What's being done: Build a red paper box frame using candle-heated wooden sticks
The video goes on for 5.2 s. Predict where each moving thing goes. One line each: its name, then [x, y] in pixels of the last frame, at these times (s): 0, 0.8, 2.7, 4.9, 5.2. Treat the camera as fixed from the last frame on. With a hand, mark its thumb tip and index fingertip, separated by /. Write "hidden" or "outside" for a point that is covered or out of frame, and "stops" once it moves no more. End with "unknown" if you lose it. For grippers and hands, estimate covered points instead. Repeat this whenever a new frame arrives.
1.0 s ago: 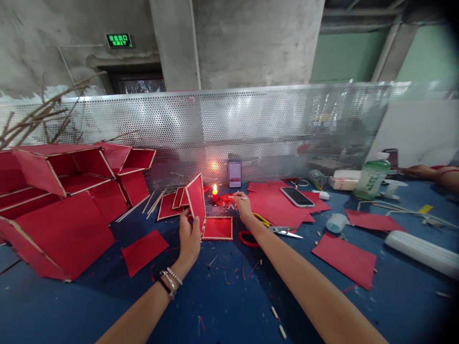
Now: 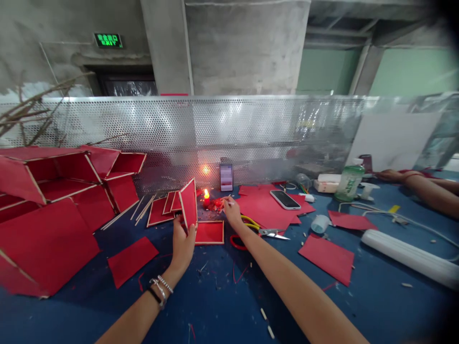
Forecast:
red paper panel with stick border: [174, 202] [174, 202] [174, 202] [176, 185] [167, 148]
thin white glue stick: [224, 199] [216, 204] [217, 202] [193, 177] [200, 175]
right hand: [224, 199]/[221, 200] [217, 206]/[215, 204] [217, 205]/[215, 204] [189, 186]/[183, 177] [191, 180]/[195, 170]

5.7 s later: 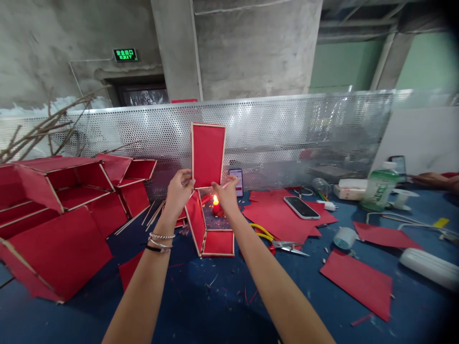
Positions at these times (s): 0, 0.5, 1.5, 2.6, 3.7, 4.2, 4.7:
red paper panel with stick border: [208, 156] [222, 158] [218, 204] [214, 206] [210, 207] stops
thin white glue stick: [231, 181] [241, 173] hidden hidden hidden hidden hidden
left hand: [195, 181]/[192, 172] [196, 186]/[198, 176] [203, 186]/[201, 178] [200, 188]/[202, 181] [198, 187]/[203, 184] unknown
right hand: [213, 183]/[224, 175] [230, 176]/[237, 167] [230, 214]/[231, 207] [225, 217]/[226, 210] [221, 218]/[223, 212] [220, 220]/[219, 214] [220, 222]/[216, 215]

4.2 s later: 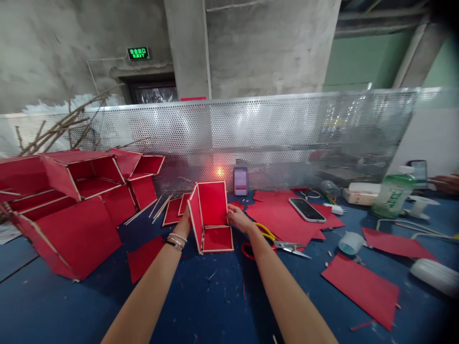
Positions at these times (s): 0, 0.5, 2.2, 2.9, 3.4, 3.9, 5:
right hand: [222, 216]/[222, 210] [223, 219]/[219, 211] [226, 217]/[227, 214] [226, 218]/[225, 215] [225, 217]/[224, 214] [235, 207]/[231, 208] [232, 203]/[231, 205]

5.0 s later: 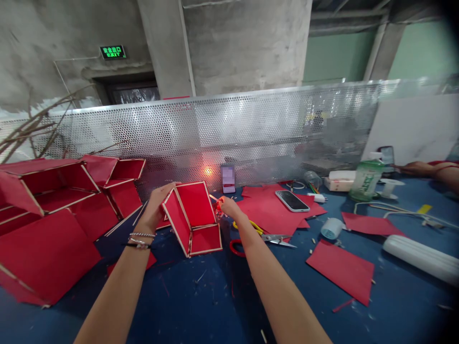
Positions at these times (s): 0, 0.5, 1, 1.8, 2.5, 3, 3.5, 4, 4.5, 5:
L-shaped red two-panel frame: [180, 225] [176, 226] [169, 229] stops
red paper panel with stick border: [196, 204] [191, 206] [188, 208] stops

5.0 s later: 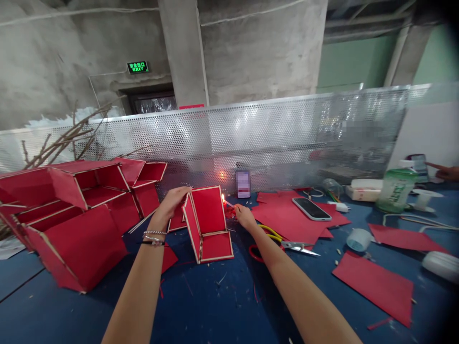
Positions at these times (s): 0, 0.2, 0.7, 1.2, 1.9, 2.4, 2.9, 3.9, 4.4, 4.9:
thin white glue stick: [229, 204] [229, 204] [230, 204] [230, 203] [229, 204] [229, 203] [229, 203] [228, 204] [244, 179] [221, 213]
right hand: [236, 206]/[232, 211] [235, 206]/[232, 211] [235, 206]/[232, 210] [235, 206]/[232, 211] [235, 206]/[232, 211] [235, 206]/[232, 211] [235, 206]/[232, 211] [235, 207]/[232, 211] [252, 184]/[247, 189] [231, 218]/[233, 221]

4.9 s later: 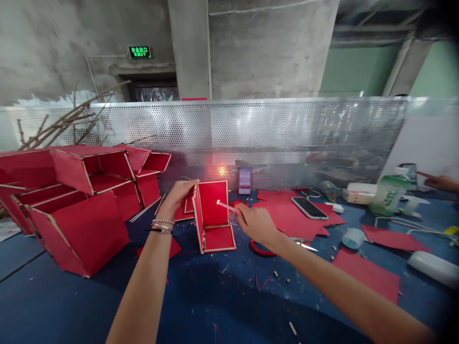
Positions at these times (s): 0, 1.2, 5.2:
thin white glue stick: [227, 206] [208, 203] [231, 197]
right hand: [237, 211]/[238, 214] [216, 208]/[218, 209] [230, 215]/[231, 212]

